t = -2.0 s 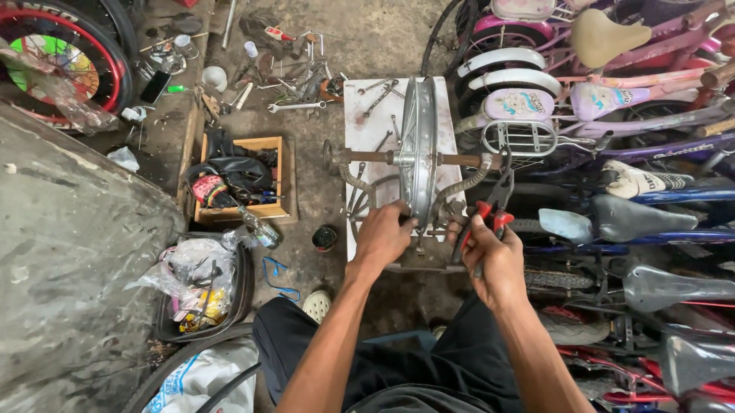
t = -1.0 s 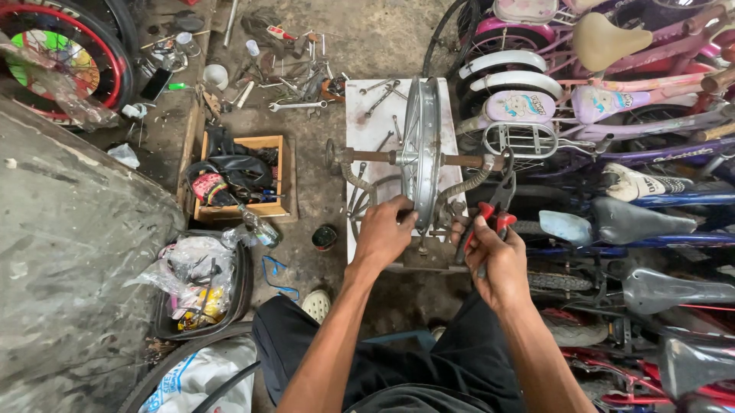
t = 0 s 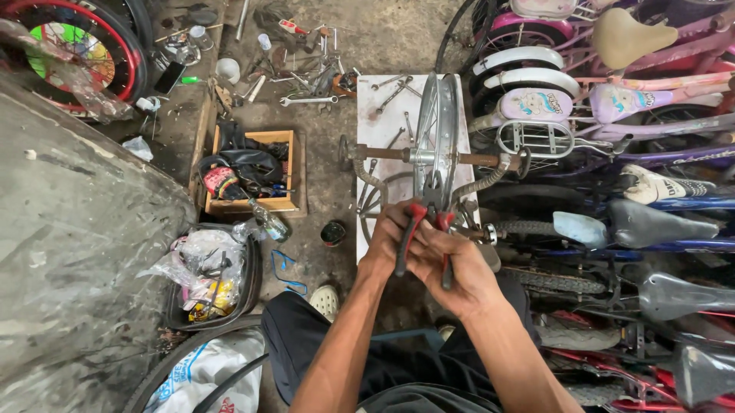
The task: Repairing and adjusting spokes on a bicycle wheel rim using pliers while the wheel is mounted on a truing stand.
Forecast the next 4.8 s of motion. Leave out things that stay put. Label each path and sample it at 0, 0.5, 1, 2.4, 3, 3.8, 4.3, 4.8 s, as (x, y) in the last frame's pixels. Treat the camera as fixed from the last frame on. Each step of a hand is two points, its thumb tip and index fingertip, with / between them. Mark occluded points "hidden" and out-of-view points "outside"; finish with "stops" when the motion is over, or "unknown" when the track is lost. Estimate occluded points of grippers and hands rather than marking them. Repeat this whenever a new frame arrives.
red-handled cutting pliers: (431, 215) (430, 235) (431, 227) (429, 217) (433, 220) (474, 221) (501, 213) (500, 212)
left hand: (416, 211)/(425, 207) (419, 200)/(427, 210) (425, 214)/(416, 212) (411, 195)/(422, 212) (406, 222)/(418, 198) (423, 217)/(421, 214) (423, 210)/(417, 170) (415, 211)/(411, 205)
right hand: (427, 224)/(408, 217) (427, 245)/(401, 235) (428, 238)/(409, 227) (428, 215)/(417, 221) (434, 218)/(421, 224) (470, 233)/(440, 231) (481, 213)/(476, 206) (480, 213)/(475, 206)

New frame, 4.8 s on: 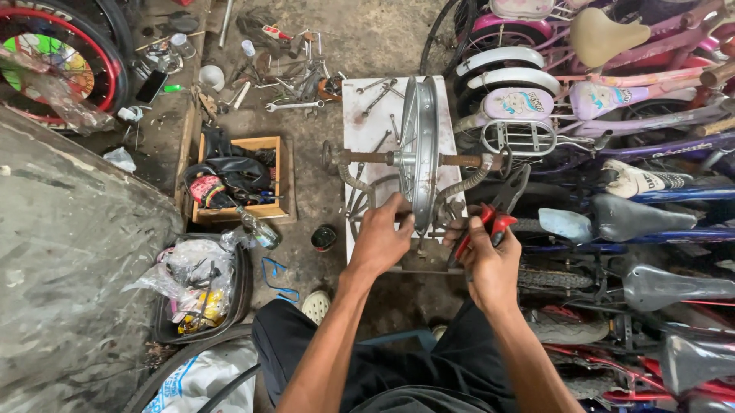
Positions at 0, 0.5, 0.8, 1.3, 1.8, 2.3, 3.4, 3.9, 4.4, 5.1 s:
red-handled cutting pliers: (496, 216) (494, 214) (494, 214) (495, 215) (495, 214) (495, 215) (483, 211) (491, 198) (482, 192) (481, 189)
left hand: (412, 217)/(407, 211) (410, 218)/(401, 190) (409, 218)/(409, 189) (418, 224)/(407, 210) (418, 235)/(406, 230) (415, 218)/(409, 204) (416, 217)/(412, 209) (415, 213)/(414, 207) (417, 212)/(418, 205) (432, 201)/(416, 186)
right hand: (476, 218)/(470, 210) (475, 217)/(466, 212) (474, 217)/(463, 217) (476, 219)/(468, 210) (477, 219)/(469, 212) (477, 218)/(468, 215) (470, 216)/(458, 213) (486, 221)/(494, 212) (505, 220)/(487, 174) (501, 212)/(514, 200)

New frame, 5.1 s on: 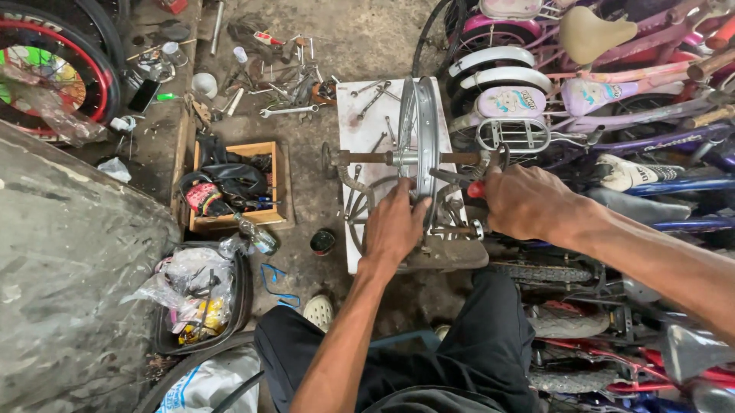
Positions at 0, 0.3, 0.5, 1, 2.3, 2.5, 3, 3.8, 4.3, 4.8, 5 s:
red-handled cutting pliers: (474, 188) (478, 186) (478, 188) (478, 195) (475, 205) (471, 214) (503, 216) (481, 209) stops
left hand: (426, 202)/(410, 187) (428, 190)/(417, 178) (428, 193)/(416, 178) (426, 197)/(421, 186) (423, 198)/(414, 179) (427, 199)/(419, 177) (423, 200)/(417, 179) (418, 193)/(404, 181) (413, 208)/(409, 204) (412, 214)/(407, 207) (416, 197)/(401, 187)
right hand: (494, 210)/(507, 198) (499, 209)/(510, 200) (499, 208)/(509, 199) (505, 221)/(501, 192) (503, 221)/(492, 191) (492, 244)/(487, 223) (492, 242)/(491, 238) (467, 214)/(466, 211) stops

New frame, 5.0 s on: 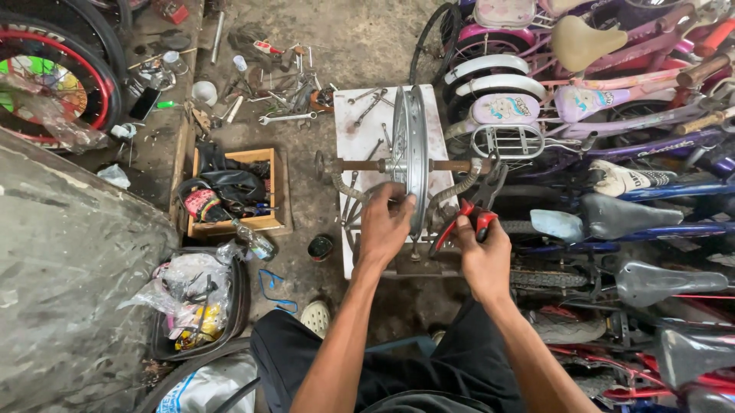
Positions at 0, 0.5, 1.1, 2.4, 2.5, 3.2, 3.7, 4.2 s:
left hand: (415, 199)/(400, 190) (421, 225)/(404, 215) (418, 217)/(406, 202) (406, 202)/(407, 191) (404, 201)/(405, 191) (416, 205)/(408, 192) (417, 209)/(402, 189) (415, 223)/(409, 213)

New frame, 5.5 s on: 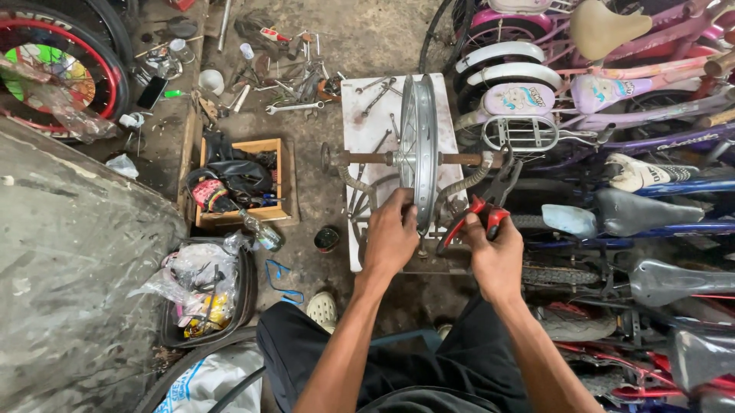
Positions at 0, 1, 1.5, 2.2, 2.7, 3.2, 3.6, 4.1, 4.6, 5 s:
left hand: (416, 209)/(413, 199) (419, 148)/(419, 141) (412, 152)/(416, 138) (424, 156)/(416, 125) (422, 164)/(418, 141) (408, 169)/(411, 153) (416, 165)/(420, 138) (408, 163)/(416, 131) (416, 165)/(417, 146) (409, 179)/(416, 150)

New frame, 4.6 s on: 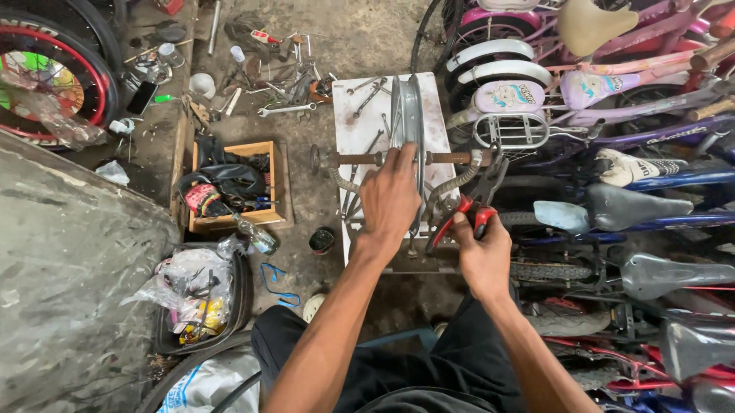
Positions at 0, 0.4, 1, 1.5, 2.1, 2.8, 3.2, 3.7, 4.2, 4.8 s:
left hand: (409, 168)/(410, 149) (403, 182)/(408, 153) (409, 178)/(390, 152) (413, 185)/(403, 163) (404, 177)/(396, 214) (411, 200)/(405, 192) (425, 186)/(401, 187) (428, 190)/(403, 177) (419, 184)/(400, 171) (418, 187)/(401, 181)

